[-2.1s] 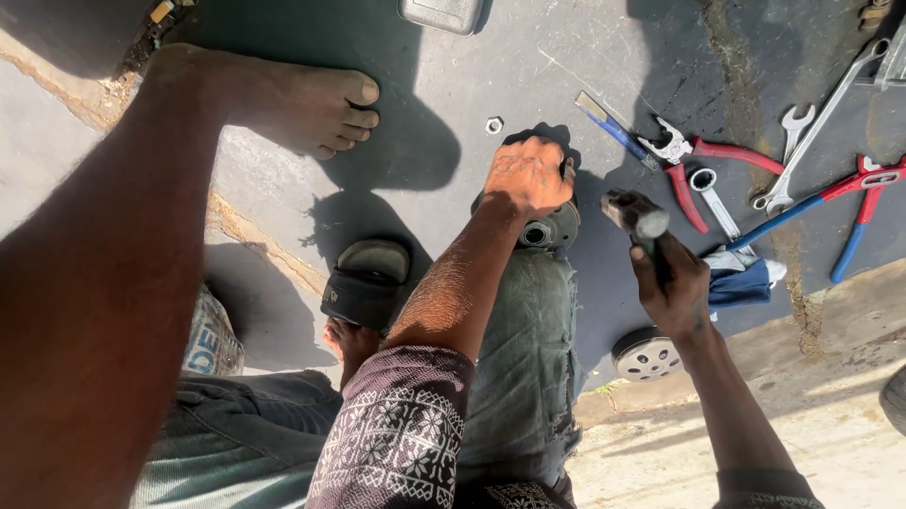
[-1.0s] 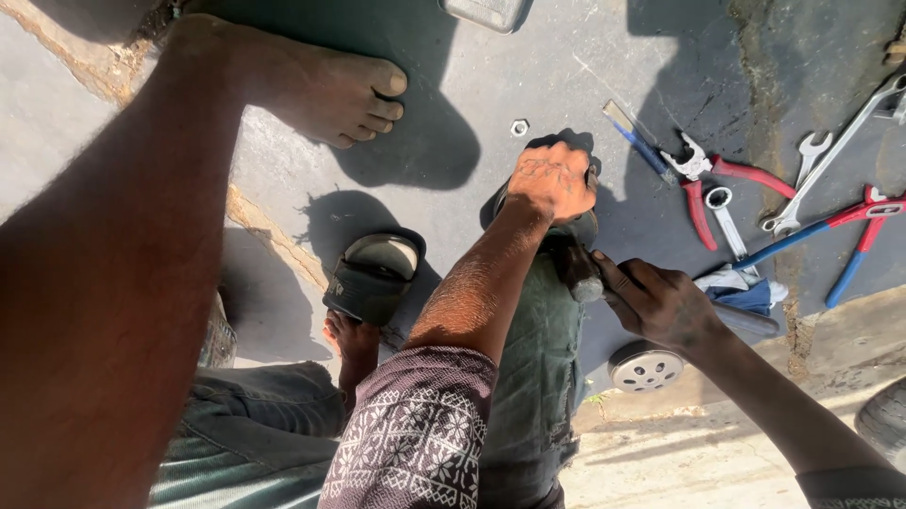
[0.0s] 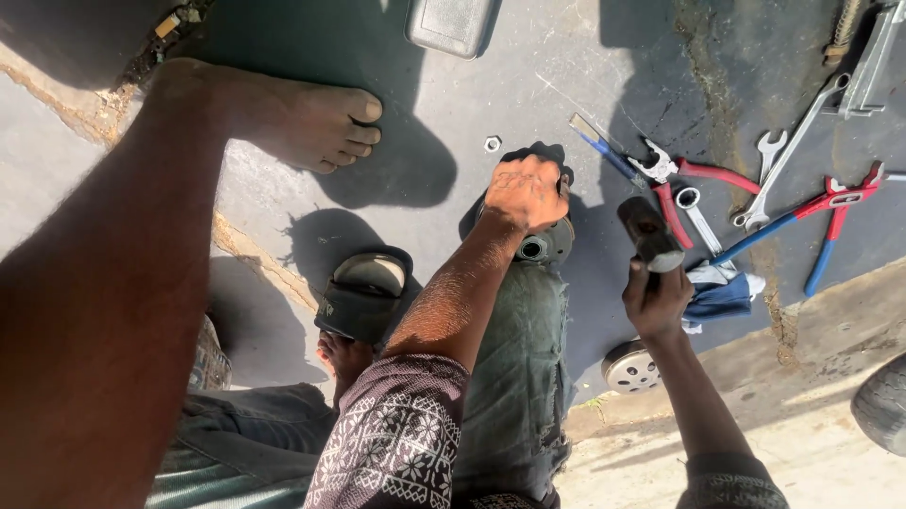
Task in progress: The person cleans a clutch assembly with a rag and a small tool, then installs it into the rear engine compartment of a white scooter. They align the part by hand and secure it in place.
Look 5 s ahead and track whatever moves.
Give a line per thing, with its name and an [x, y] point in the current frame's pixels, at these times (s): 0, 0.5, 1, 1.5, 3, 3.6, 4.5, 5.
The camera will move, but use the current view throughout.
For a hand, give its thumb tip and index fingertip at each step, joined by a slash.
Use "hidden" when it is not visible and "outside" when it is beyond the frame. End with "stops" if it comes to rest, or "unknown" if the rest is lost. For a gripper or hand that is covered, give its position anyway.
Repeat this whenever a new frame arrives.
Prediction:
metal clutch pulley assembly: [538, 238] [538, 234] [536, 238] [541, 237] [549, 235] [691, 278] [709, 121] [678, 54]
steel hammer: [653, 252] [597, 242] stops
left hand: [564, 180]/[548, 175] [567, 177]/[546, 178] [569, 172]/[547, 175] [583, 168]/[553, 171] [558, 275]/[530, 188] [660, 259]/[695, 246] [744, 177]/[655, 80] [712, 127]/[634, 41]
right hand: [629, 256]/[639, 242] [572, 202]/[575, 190] [576, 193]/[559, 203] [578, 182]/[566, 191] [537, 319]/[555, 304] [630, 389]/[635, 364] [788, 196]/[757, 128] [776, 118]/[727, 51]

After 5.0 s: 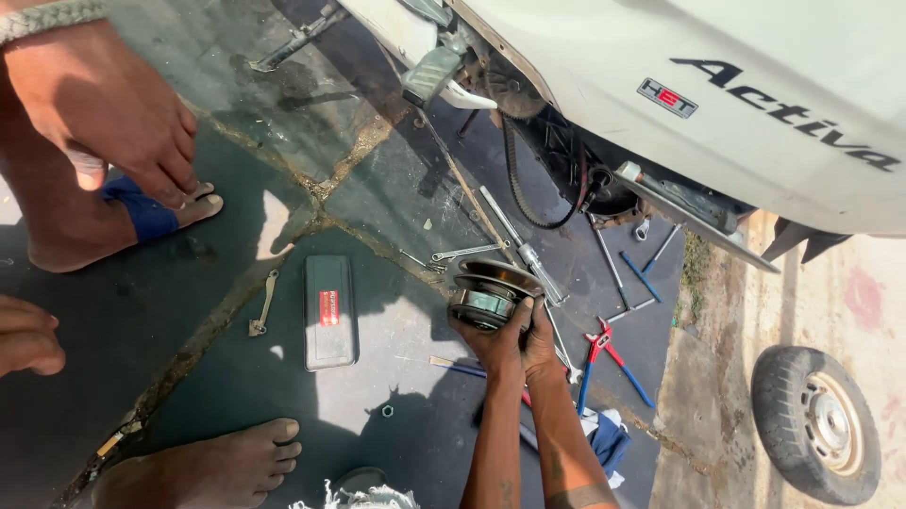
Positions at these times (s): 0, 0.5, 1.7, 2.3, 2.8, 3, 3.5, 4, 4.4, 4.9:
metal clutch pulley assembly: [493, 296] [507, 273] [576, 221] [555, 207] [558, 207] [557, 206] [574, 200] [565, 196] [571, 201] [549, 214]
black drive belt with red markings: [544, 187] [544, 187] [596, 222] [621, 213] [614, 210] [617, 207] [635, 211] [652, 201] [681, 219] [681, 219]
left hand: [520, 311]/[474, 300] [532, 289]/[465, 268] [573, 205]/[562, 204] [569, 202]/[516, 192] [555, 187]/[549, 193] [553, 186]/[550, 189] [575, 180]/[565, 188] [584, 190]/[537, 188] [594, 198]/[539, 189] [560, 164]/[520, 184]
right hand: [542, 296]/[511, 285] [559, 292]/[513, 274] [578, 248]/[573, 238] [585, 245]/[589, 231] [573, 241]/[577, 231] [571, 240]/[574, 232] [574, 240]/[579, 227] [578, 237]/[594, 224] [607, 222]/[564, 221] [592, 224]/[556, 216]

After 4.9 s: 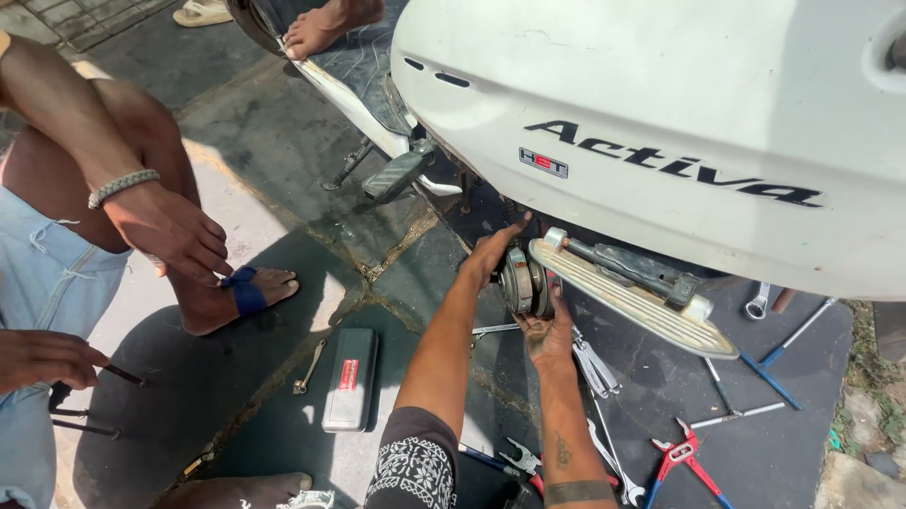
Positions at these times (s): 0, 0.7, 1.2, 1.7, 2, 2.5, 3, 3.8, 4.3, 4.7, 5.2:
metal clutch pulley assembly: [524, 280] [516, 298] [521, 276] [521, 274] [525, 264] [539, 268] [534, 263] [522, 256] [520, 262] [520, 264] [536, 267]
black drive belt with red markings: [539, 283] hidden hidden [536, 267] [529, 237] [544, 246] [539, 247] [543, 261] [539, 267] [533, 253] [542, 222]
left hand: [529, 230]/[507, 250] [512, 220]/[518, 234] [537, 218]/[533, 222] [544, 232]/[529, 233] [540, 224]/[521, 225] [549, 242]/[540, 240] [554, 252]/[525, 232] [538, 252]/[514, 211] [537, 254]/[510, 207] [534, 260]/[515, 225] [553, 266]/[519, 235]
right hand: [555, 291]/[539, 284] [554, 286]/[552, 281] [555, 278]/[554, 277] [530, 244]/[552, 242] [514, 186]/[532, 179] [516, 204]/[531, 204] [512, 198]/[521, 207] [523, 192]/[544, 196] [531, 184]/[539, 188] [498, 204]/[515, 214] [514, 201]/[521, 201]

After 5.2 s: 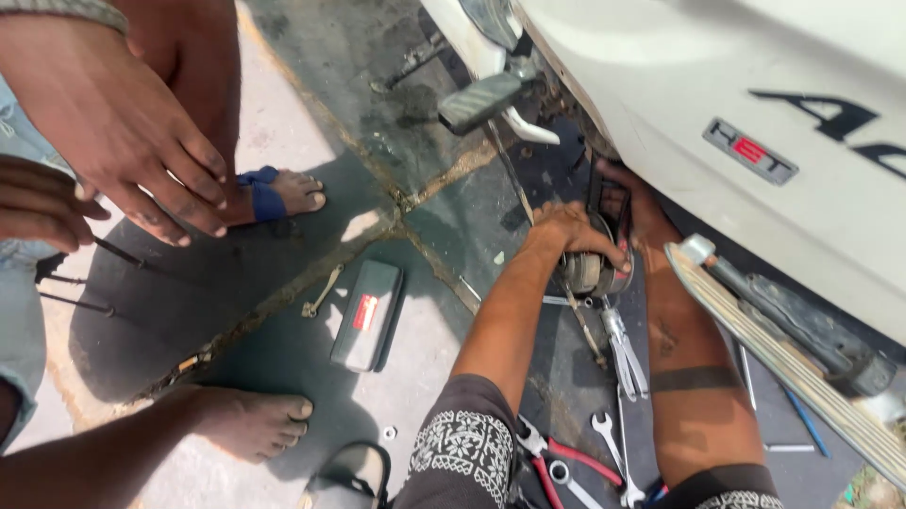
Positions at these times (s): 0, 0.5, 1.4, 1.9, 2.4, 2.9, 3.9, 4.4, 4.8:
metal clutch pulley assembly: [592, 263] [577, 259] [574, 268] [574, 262] [576, 264] [574, 260] [577, 260] stops
black drive belt with red markings: [614, 215] [614, 216] [614, 216] [614, 216] [614, 216] [614, 216] [614, 216] [594, 209] [597, 219]
left hand: [619, 271]/[575, 219] [607, 273]/[565, 207] [599, 281]/[564, 213] [601, 279]/[565, 218] [600, 278]/[566, 215] [598, 276]/[563, 215] [600, 266]/[565, 212] stops
right hand: [591, 185]/[592, 182] [703, 310]/[668, 298] [675, 278]/[672, 280] [691, 279]/[673, 284] [686, 271]/[672, 276] [690, 269]/[670, 284] [604, 269]/[603, 262] [573, 175]/[586, 174] [570, 178]/[593, 182]

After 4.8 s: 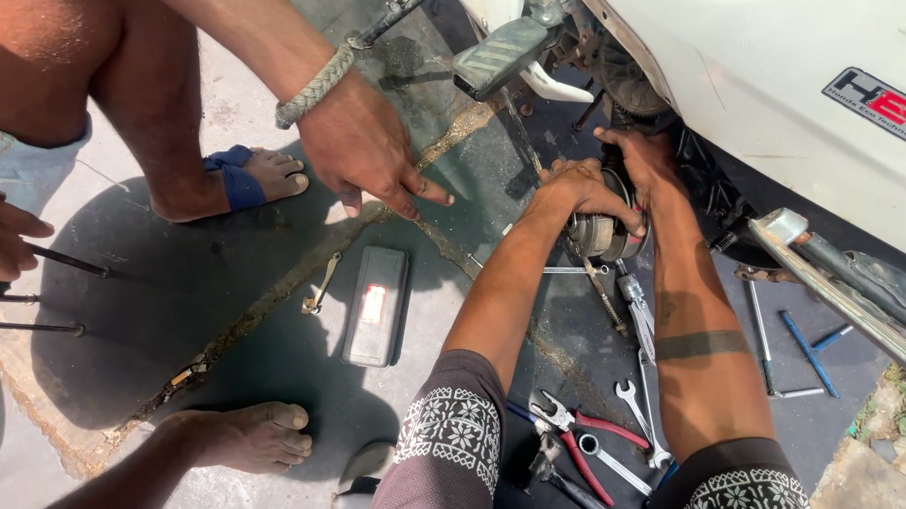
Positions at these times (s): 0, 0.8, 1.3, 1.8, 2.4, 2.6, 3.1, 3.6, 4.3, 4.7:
metal clutch pulley assembly: [606, 223] [608, 226] [602, 233] [596, 230] [600, 230] [603, 232] [633, 261] [627, 264] hidden hidden
black drive belt with red markings: [623, 184] [630, 193] [617, 184] [621, 234] [619, 181] [626, 180] [674, 255] [674, 255] hidden hidden
left hand: [633, 237]/[592, 177] [633, 234]/[588, 176] [634, 237]/[592, 192] [629, 238]/[597, 174] [632, 239]/[591, 183] [633, 238]/[592, 185] [667, 255]/[621, 219] [665, 231]/[621, 225] [540, 184]/[547, 183] [562, 185]/[555, 173]
right hand: [598, 138]/[618, 143] [603, 149]/[607, 154] [596, 157]/[602, 165] [656, 127]/[665, 147] [629, 137]/[617, 151] [629, 146]/[618, 149] [694, 322]/[710, 301] [685, 297]/[656, 273] [615, 313]/[625, 287] [587, 299]/[601, 276]

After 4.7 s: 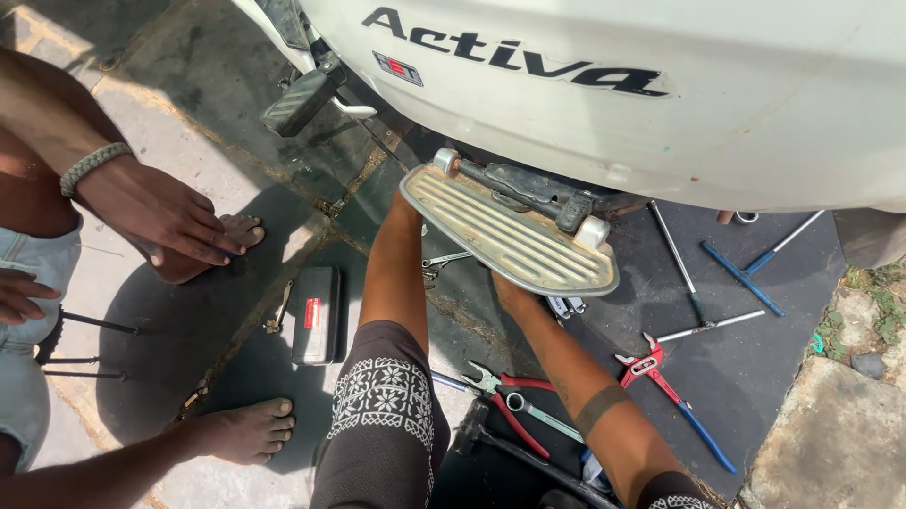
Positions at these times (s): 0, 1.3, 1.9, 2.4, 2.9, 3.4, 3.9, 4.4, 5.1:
black drive belt with red markings: hidden [439, 163] [440, 162] [439, 159] [429, 160] [446, 150] [493, 151] [458, 168] [457, 149]
left hand: [456, 167]/[463, 162] [476, 209]/[461, 160] [476, 207]/[466, 176] [475, 203]/[462, 172] [479, 204]/[462, 165] [477, 206]/[460, 159] [480, 203]/[457, 167] [483, 213]/[453, 164] [472, 181]/[461, 152]
right hand: [485, 247]/[504, 228] [435, 139]/[451, 139] [441, 153]/[447, 149] [436, 145]/[446, 142] [431, 143]/[437, 136] [460, 126]/[460, 134] [511, 138]/[548, 141] [462, 137]/[467, 144] [486, 155]/[495, 147]

